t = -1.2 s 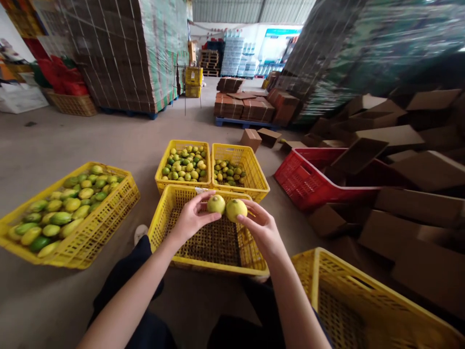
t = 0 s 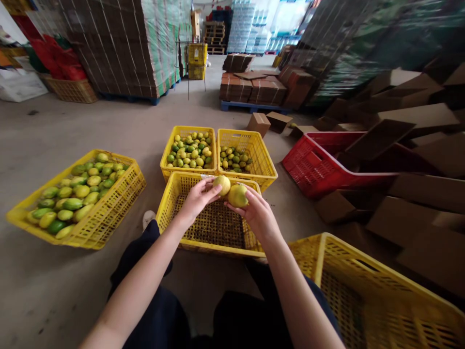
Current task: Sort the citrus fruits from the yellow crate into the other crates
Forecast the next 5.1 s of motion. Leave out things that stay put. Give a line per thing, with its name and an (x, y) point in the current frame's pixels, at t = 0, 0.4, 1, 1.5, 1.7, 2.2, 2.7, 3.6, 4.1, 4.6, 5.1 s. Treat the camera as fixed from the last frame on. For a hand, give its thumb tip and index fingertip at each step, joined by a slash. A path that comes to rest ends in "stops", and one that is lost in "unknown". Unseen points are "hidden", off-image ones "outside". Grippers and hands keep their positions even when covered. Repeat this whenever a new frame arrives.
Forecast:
small yellow-green lemon: (222, 185) (219, 190) (209, 195) (208, 194) (206, 194) (207, 194) (206, 191) (214, 188) (217, 189) (220, 183) (217, 181)
yellow lemon: (238, 196) (235, 203) (240, 207) (236, 208) (238, 207) (241, 209) (232, 203) (236, 196) (236, 195) (237, 191) (235, 188)
left hand: (222, 186)/(220, 180) (224, 187)/(224, 184) (214, 178)/(216, 188) (207, 176)/(215, 184) (208, 178)/(212, 185) (208, 181)/(211, 185) (201, 186)/(212, 183) (222, 198)/(214, 181) (226, 200)/(220, 182) (222, 190)/(215, 178) (210, 180)/(207, 177)
right hand: (243, 191)/(238, 185) (238, 194)/(234, 192) (241, 190)/(235, 196) (233, 191)/(233, 197) (238, 187)/(232, 198) (239, 190)/(233, 199) (236, 196)/(226, 194) (226, 202)/(239, 191) (228, 203)/(237, 185) (236, 199)/(240, 187) (242, 194)/(241, 184)

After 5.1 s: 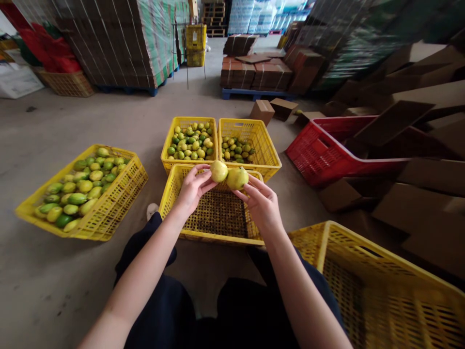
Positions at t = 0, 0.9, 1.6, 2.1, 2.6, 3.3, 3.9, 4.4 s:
yellow lemon: (237, 178) (240, 181) (240, 185) (236, 185) (237, 184) (242, 182) (240, 183) (245, 184)
left hand: (212, 172)/(209, 169) (216, 174)/(216, 170) (215, 177)/(219, 171) (210, 174)/(216, 171) (222, 176)/(224, 179) (215, 175)/(218, 175) (223, 178)/(225, 176) (214, 174)/(223, 175)
right hand: (244, 184)/(243, 175) (246, 184)/(247, 177) (246, 185)/(243, 175) (245, 184)/(244, 180) (242, 182)/(234, 181) (250, 183)/(245, 178) stops

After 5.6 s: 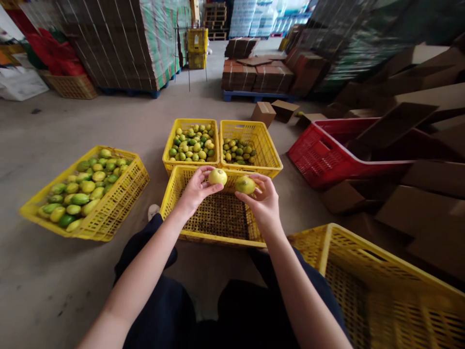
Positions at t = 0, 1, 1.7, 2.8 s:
small yellow-green lemon: (217, 178) (219, 191) (208, 201) hidden
yellow lemon: (245, 185) (252, 197) (287, 202) (248, 130)
left hand: (224, 185)/(214, 171) (215, 180)/(230, 185) (214, 191)/(214, 201) (178, 210)/(178, 206)
right hand: (236, 193)/(251, 181) (253, 185)/(248, 182) (286, 191)/(285, 185) (262, 143)/(258, 146)

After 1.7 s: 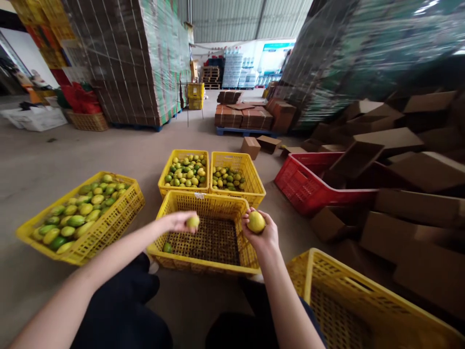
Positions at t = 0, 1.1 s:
yellow lemon: (256, 222) (226, 162)
left hand: (198, 213)/(199, 222) (166, 230)/(167, 227)
right hand: (255, 212)/(254, 207) (237, 173)/(235, 175)

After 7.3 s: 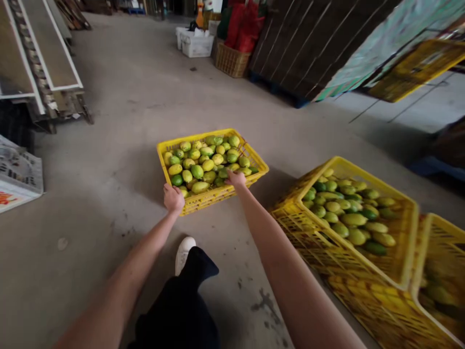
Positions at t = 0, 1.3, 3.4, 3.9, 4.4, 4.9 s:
yellow crate full of large citrus: (211, 170) (216, 188) (328, 335) (330, 339) stops
right hand: (225, 169)/(226, 172) (226, 226)/(229, 223) outside outside outside outside

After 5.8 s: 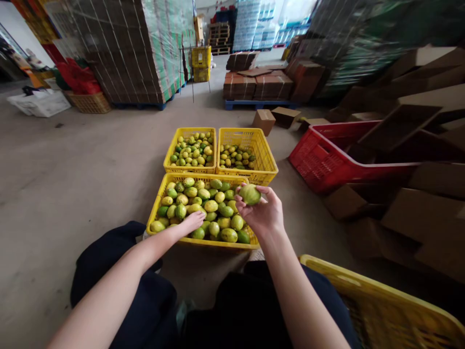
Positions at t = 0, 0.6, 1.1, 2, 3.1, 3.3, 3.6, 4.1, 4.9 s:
large bumpy yellow-green citrus: (195, 210) (195, 205) (198, 190) (198, 197) (193, 192) (193, 192) (190, 191) (190, 191) (196, 203)
green citrus fruit: (250, 194) (241, 199) (220, 191) (213, 200) (216, 194) (217, 197) (217, 195) (217, 199) hidden
left hand: (200, 224)/(206, 230) (198, 211)/(193, 199) (205, 196)/(200, 181) (193, 180)/(209, 195) (184, 177)/(199, 181) (184, 183)/(193, 179) (184, 177)/(187, 180) (184, 182)/(194, 178) (192, 184)/(198, 176)
right hand: (254, 187)/(245, 184) (243, 190)/(238, 191) (216, 197)/(223, 179) (216, 189)/(213, 191) (222, 188)/(217, 187) (221, 189)/(215, 188) (217, 182)/(218, 189) (222, 183)/(216, 191) (180, 209)/(196, 178)

